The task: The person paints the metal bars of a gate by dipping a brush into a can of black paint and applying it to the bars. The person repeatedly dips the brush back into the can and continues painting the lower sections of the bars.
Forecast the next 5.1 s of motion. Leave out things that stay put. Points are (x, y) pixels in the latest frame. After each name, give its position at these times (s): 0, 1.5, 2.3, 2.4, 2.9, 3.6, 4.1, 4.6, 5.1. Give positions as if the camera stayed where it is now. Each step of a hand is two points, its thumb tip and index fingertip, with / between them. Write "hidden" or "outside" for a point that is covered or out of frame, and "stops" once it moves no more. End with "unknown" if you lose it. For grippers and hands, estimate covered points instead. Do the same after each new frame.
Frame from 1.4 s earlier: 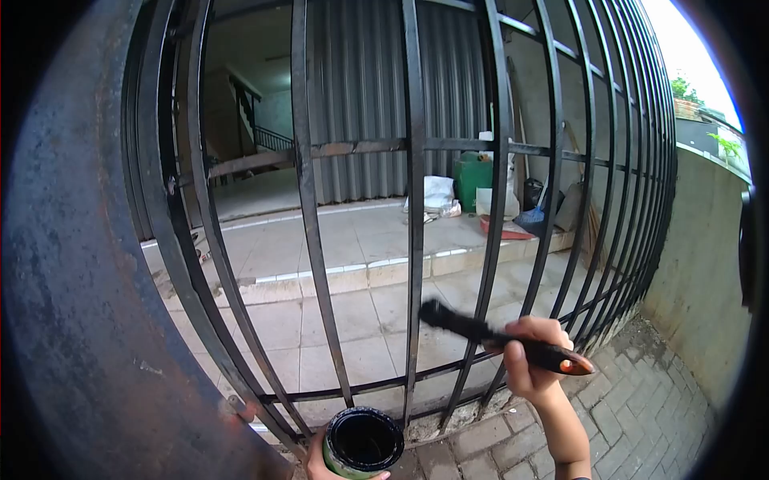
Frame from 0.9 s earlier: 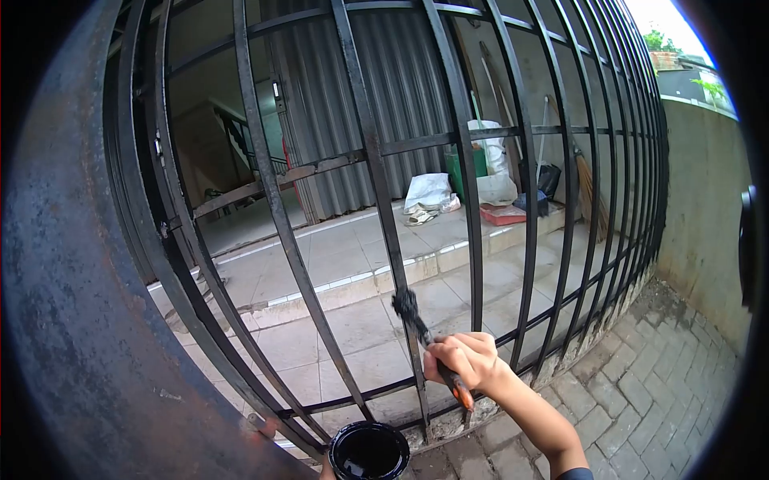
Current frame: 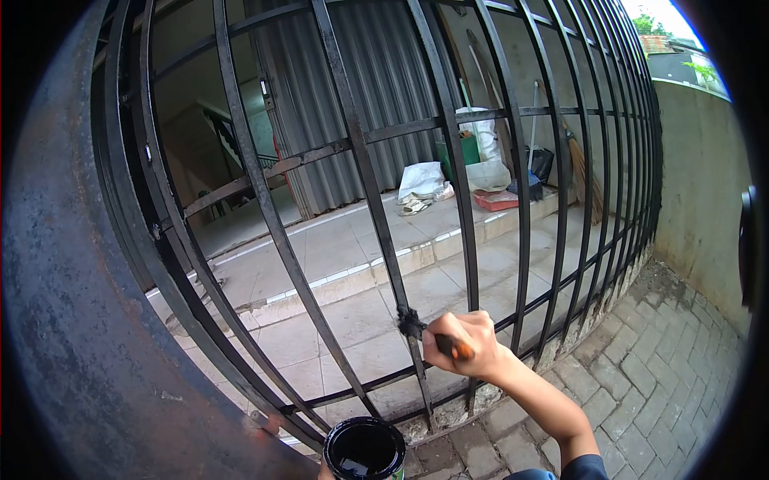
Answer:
black paintbrush with orange tip: (435, 337) (389, 458) (434, 426) (438, 425) (466, 329) (441, 286) (443, 349) (433, 252) (442, 374)
green can of black paint: (364, 452) (379, 461) (376, 455) (374, 454) (363, 452) (370, 452) (369, 455) (369, 455) (365, 461)
left hand: (392, 476)/(343, 434) (411, 478)/(355, 439) (405, 477)/(352, 437) (406, 477)/(353, 438) (395, 475)/(342, 438) (401, 477)/(352, 438) (399, 479)/(356, 442) outside/(356, 449) outside/(357, 453)
right hand: (427, 328)/(437, 333) (378, 466)/(377, 455) (424, 427)/(437, 424) (429, 424)/(441, 421) (460, 326)/(467, 319) (428, 270)/(434, 273) (440, 341)/(446, 344) (425, 242)/(435, 246) (441, 366)/(450, 373)

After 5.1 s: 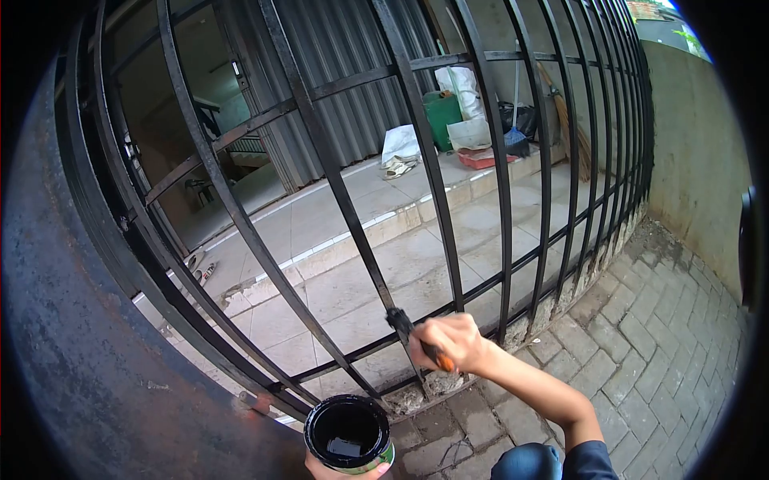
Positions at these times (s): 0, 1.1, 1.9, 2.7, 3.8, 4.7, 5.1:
black paintbrush with orange tip: (418, 341) (397, 307) (400, 320) (407, 337) (408, 295) (410, 313) (409, 342)
left hand: (380, 463)/(341, 428) (387, 455)/(350, 423) (384, 458)/(345, 425) (385, 460)/(343, 422) (387, 457)/(346, 419) (386, 457)/(349, 420) (389, 457)/(354, 421)
right hand: (417, 332)/(426, 339) (397, 310)/(405, 312) (395, 322)/(405, 324) (412, 337)/(415, 339) (400, 283)/(406, 286) (411, 305)/(417, 310) (401, 342)/(410, 337)

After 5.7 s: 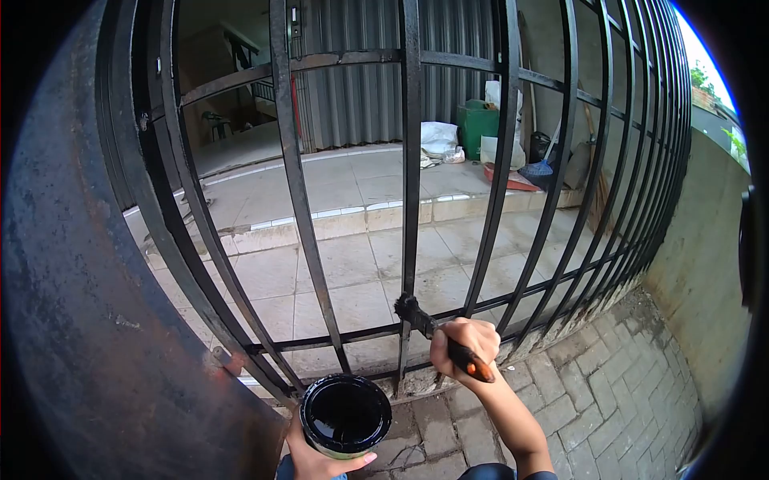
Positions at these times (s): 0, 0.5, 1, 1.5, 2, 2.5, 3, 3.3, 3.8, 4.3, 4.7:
black paintbrush with orange tip: (441, 337) (436, 325) (395, 422) (381, 425) (411, 406) (427, 404) (450, 396) (465, 379) (460, 333) (453, 326) (438, 324)
green can of black paint: (345, 418) (343, 418) (357, 426) (358, 430) (362, 426) (363, 425) (360, 420) (358, 419) (350, 423) stops
right hand: (438, 326)/(444, 332) (438, 321)/(442, 326) (378, 428)/(384, 417) (364, 433)/(368, 423) (386, 413)/(400, 411) (408, 408)/(421, 409) (437, 393)/(445, 392) (454, 374)/(460, 376) (457, 338)/(467, 332) (447, 310)/(453, 320) (443, 325)/(447, 328)

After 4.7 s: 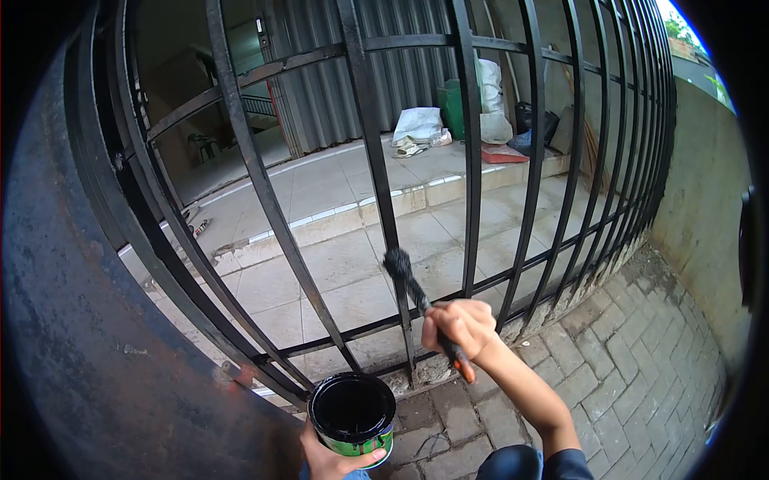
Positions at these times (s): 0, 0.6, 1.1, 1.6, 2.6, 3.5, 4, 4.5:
black paintbrush with orange tip: (427, 312) (438, 259) (426, 350) (441, 321) (430, 358) (429, 369) (440, 340) (431, 367)
right hand: (433, 311)/(436, 315) (432, 246)/(444, 253) (422, 356)/(432, 357) (441, 313)/(448, 315) (427, 360)/(436, 364) (426, 373)/(435, 375) (436, 338)/(443, 340) (425, 369)/(435, 369)

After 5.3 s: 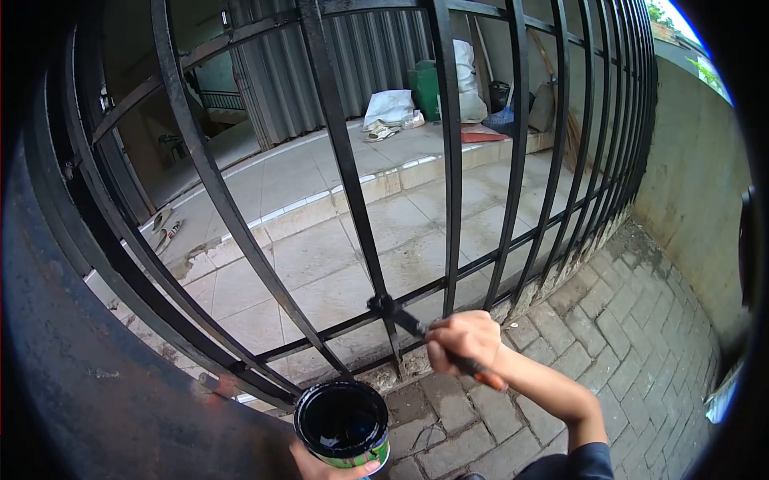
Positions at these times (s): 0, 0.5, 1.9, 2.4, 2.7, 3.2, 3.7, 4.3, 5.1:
black paintbrush with orange tip: (430, 337) (404, 369) (448, 331) (446, 338) (438, 340) (454, 337) (468, 333) (461, 335) (455, 338)
left hand: (374, 462)/(341, 414) (351, 460)/(314, 409) (369, 468)/(339, 427) (366, 470)/(336, 429) (366, 467)/(335, 425) (372, 466)/(330, 419) (368, 464)/(330, 417) (371, 466)/(333, 418) (363, 472)/(323, 421)
right hand: (423, 335)/(434, 337) (403, 372)/(407, 375) (452, 334)/(453, 335) (444, 336)/(445, 339) (432, 340)/(439, 342) (452, 335)/(455, 338) (467, 329)/(467, 330) (458, 330)/(462, 329) (452, 332)/(456, 332)

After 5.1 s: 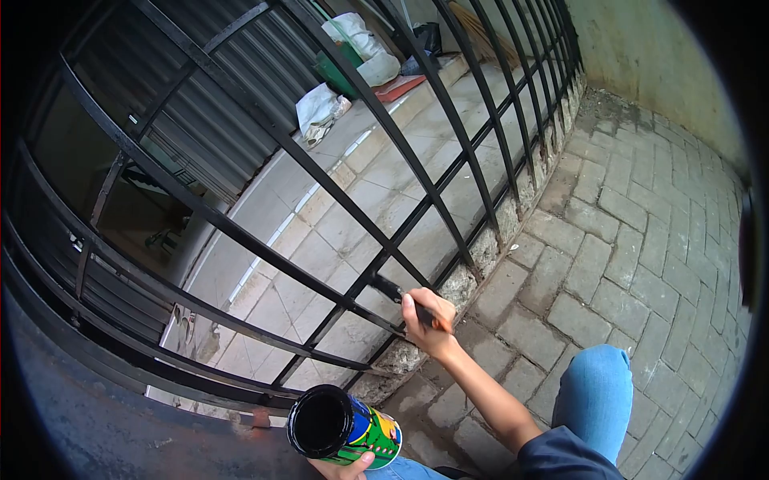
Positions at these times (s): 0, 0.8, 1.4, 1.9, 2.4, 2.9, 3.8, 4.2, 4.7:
black paintbrush with orange tip: (407, 301) (405, 300) (404, 301) (403, 307) (414, 303) (418, 304) (402, 347) (412, 352) (399, 352)
green can of black paint: (342, 430) (340, 432) (342, 429) (341, 429) (337, 430) (341, 420) (335, 446) (337, 441) (338, 436)
left hand: (368, 454)/(322, 418) (368, 457)/(317, 420) (369, 454)/(318, 416) (367, 454)/(316, 418) (370, 457)/(327, 420) (367, 448)/(331, 411) (364, 469)/(316, 437) (364, 464)/(310, 432) (358, 462)/(311, 428)
right hand: (402, 297)/(406, 295) (400, 296)/(404, 298) (406, 293)/(402, 298) (406, 301)/(405, 303) (414, 301)/(411, 301) (421, 303)/(412, 305) (397, 343)/(400, 345) (409, 356)/(414, 357) (396, 356)/(402, 355)

